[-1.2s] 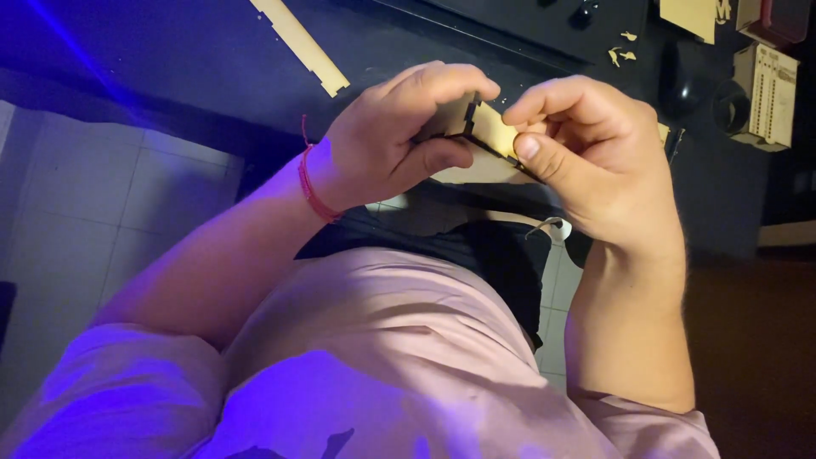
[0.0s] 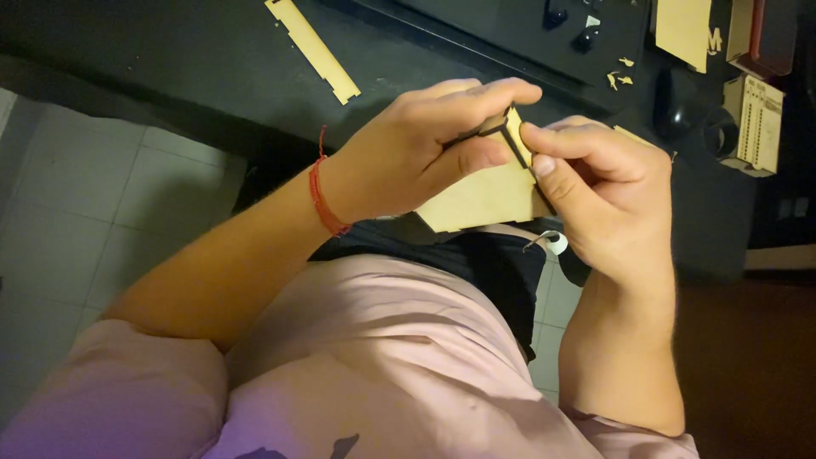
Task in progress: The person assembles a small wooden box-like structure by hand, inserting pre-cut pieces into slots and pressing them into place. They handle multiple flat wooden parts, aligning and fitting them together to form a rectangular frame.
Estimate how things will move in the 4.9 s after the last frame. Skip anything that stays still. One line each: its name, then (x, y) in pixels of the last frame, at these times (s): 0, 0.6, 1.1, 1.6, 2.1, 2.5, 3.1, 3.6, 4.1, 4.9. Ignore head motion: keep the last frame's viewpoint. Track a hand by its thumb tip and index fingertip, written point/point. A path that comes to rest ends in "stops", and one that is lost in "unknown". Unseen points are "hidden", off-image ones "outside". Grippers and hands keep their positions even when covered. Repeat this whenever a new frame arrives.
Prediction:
partly assembled wooden box: (477, 189) (481, 201) (484, 189) (438, 105) (435, 120) (431, 116) (442, 134) stops
short tabbed wooden strip: (524, 145) (539, 150) (531, 163) (481, 130) (527, 143) (487, 230) (499, 192) (445, 247) (466, 301) (487, 373)
yellow utility knife: hidden hidden hidden (566, 139) (566, 139) (566, 139) (566, 139) (527, 127) (547, 296) (501, 357)
left hand: (501, 150)/(528, 97) (510, 137)/(528, 87) (509, 171)/(538, 115) (469, 144)/(479, 113) (435, 184)/(433, 176) (429, 199)/(447, 168) (504, 219)/(525, 175) (451, 212)/(488, 211) (478, 324)/(482, 291) (479, 369)/(447, 386)
right hand: (533, 156)/(524, 138) (512, 170)/(525, 115) (504, 176)/(523, 139) (476, 135)/(485, 120) (523, 157)/(509, 126) (495, 246)/(471, 218) (476, 208)/(503, 142) (528, 130)/(525, 122) (547, 292)/(551, 275) (482, 409)/(488, 351)

